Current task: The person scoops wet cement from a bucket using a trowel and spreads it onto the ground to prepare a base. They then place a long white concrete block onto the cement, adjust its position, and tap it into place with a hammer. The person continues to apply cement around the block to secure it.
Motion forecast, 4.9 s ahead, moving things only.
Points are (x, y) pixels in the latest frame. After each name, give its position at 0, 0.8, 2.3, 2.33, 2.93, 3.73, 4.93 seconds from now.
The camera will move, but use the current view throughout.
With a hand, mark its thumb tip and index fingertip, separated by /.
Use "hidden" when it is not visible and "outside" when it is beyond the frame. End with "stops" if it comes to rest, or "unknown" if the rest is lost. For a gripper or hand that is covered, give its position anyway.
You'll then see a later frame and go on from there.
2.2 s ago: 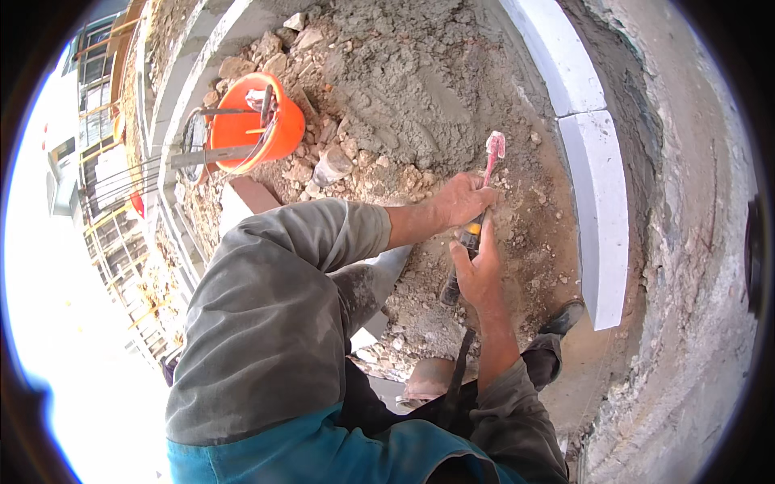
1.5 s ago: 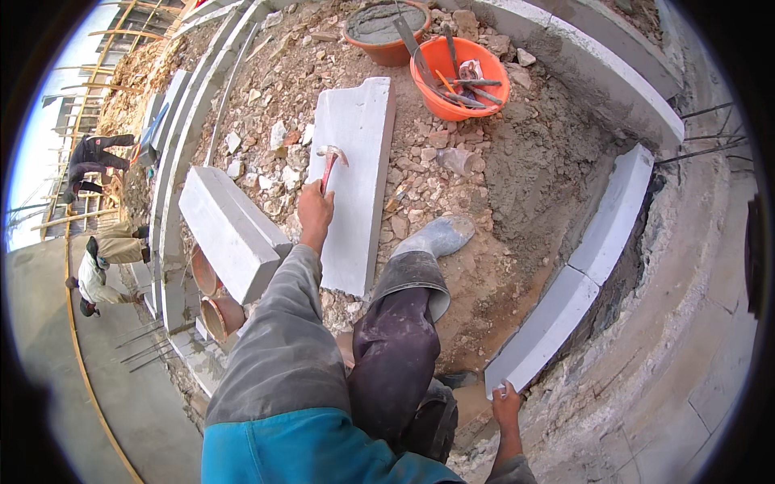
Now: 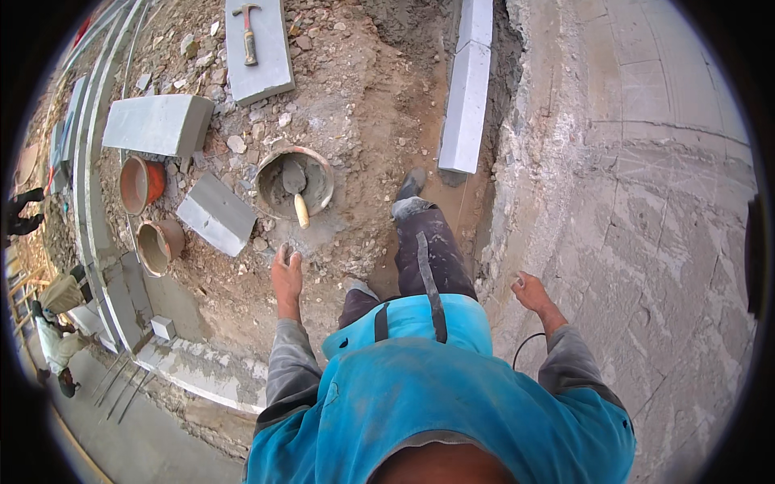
wooden-handled trowel: (297, 191) (297, 191) (297, 191) (297, 191) (297, 185) (508, 194) (486, 84)
left hand: (297, 255)/(287, 246) (268, 326)/(270, 323) (247, 209)/(236, 218) (246, 207)/(235, 215) (279, 259)/(276, 258) (417, 221)/(410, 210) (464, 145)/(458, 146)
right hand: (512, 284)/(514, 273) (451, 290)/(456, 276) (368, 239)/(369, 226) (353, 241)/(355, 225) (299, 211)/(307, 194) (495, 223)/(504, 217) (489, 94)/(489, 88)

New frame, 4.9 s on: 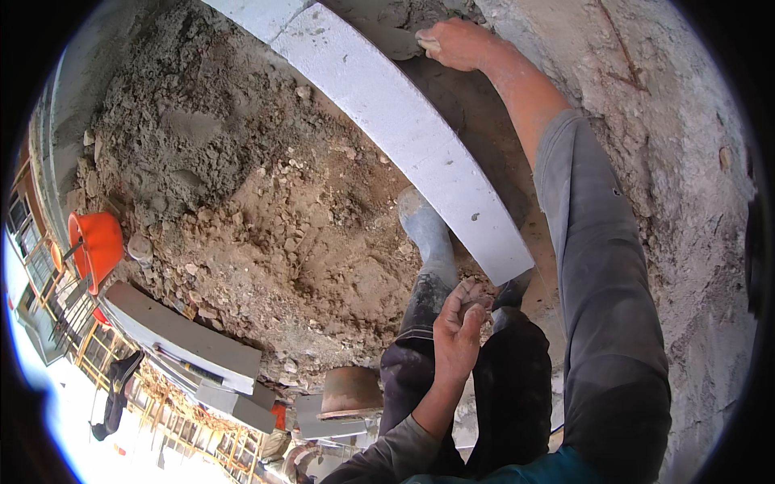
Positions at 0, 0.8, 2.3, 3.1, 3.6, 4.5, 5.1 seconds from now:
wooden-handled trowel: (404, 44) (504, 184) (517, 158) (598, 272) (395, 381) (508, 386) outside
cement-coated bucket with wire handle: (351, 393) (351, 393) (351, 393) (348, 407) (409, 477) outside (56, 170)
left hand: (476, 305)/(471, 281) (501, 313)/(495, 294) (373, 376)/(366, 355) (363, 407)/(365, 398) (378, 451)/(376, 457) outside (130, 246)/(122, 257)
right hand: (430, 48)/(420, 33) (532, 214)/(527, 189) (537, 211)/(542, 187) (616, 317)/(619, 295) (463, 435)/(436, 436) outside/(543, 452) outside

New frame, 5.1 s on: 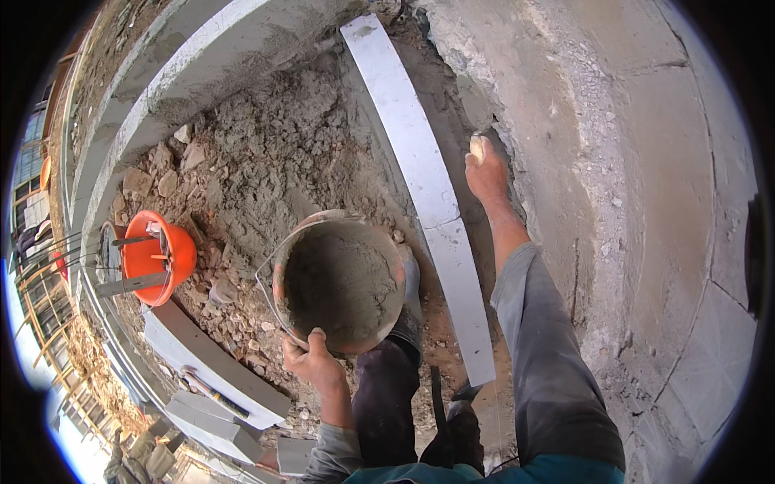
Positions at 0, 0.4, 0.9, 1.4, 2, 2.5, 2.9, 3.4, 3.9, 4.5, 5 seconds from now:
wooden-handled trowel: (477, 128) (440, 102) (456, 148) (482, 296) (451, 392) (510, 309) (495, 278) (471, 225) (488, 259) (457, 183) (447, 150)
cement-coated bucket with wire handle: (338, 284) (335, 258) (330, 251) (406, 318) (498, 388) (434, 328) (393, 310) (377, 296) (392, 295) (385, 286) (393, 264)
left hand: (316, 331)/(310, 338) (301, 308)/(291, 301) (295, 302)/(283, 286) (357, 345)/(352, 357) (444, 394)/(435, 406) (382, 355)/(380, 352) (349, 340)/(344, 336) (343, 336)/(330, 317) (350, 336)/(341, 321) (349, 333)/(336, 314) (357, 313)/(346, 304)
right hand: (470, 159)/(482, 143) (442, 115)/(449, 107) (459, 163)/(463, 155) (494, 338)/(502, 313) (467, 418)/(463, 395) (503, 344)/(516, 326) (495, 300)/(503, 290) (471, 237)/(473, 235) (492, 278)/(497, 275) (460, 194)/(465, 192) (446, 163)/(453, 159)

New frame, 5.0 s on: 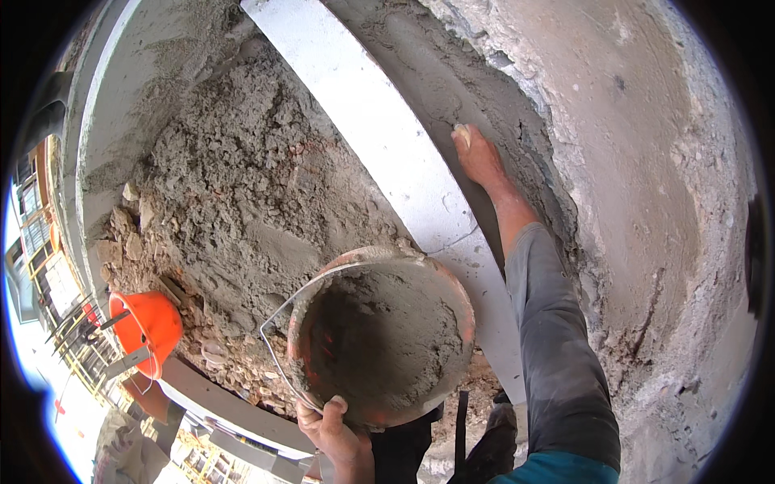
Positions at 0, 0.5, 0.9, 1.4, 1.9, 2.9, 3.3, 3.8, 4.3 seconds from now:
wooden-handled trowel: (454, 117) (423, 79) (496, 206) (491, 155) (528, 279) (511, 443) (522, 457) (557, 313) (538, 269)
cement-coated bucket with wire handle: (381, 336) (332, 317) (366, 349) (374, 351) (388, 360) (534, 467) (525, 444) (446, 428) (449, 419)
left hand: (342, 404)/(327, 392) (299, 391)/(280, 369) (326, 410)/(307, 387) (338, 413)/(320, 397) (347, 419)/(332, 403) outside (483, 473)/(481, 478) (422, 457)/(419, 462) (420, 458)/(415, 454)
right hand: (457, 136)/(465, 129) (436, 90)/(442, 89) (509, 233)/(514, 215) (493, 190)/(495, 169) (528, 309)/(533, 290) (523, 455)/(522, 439) (528, 478)/(534, 462) (549, 340)/(559, 323) (538, 288)/(541, 271)

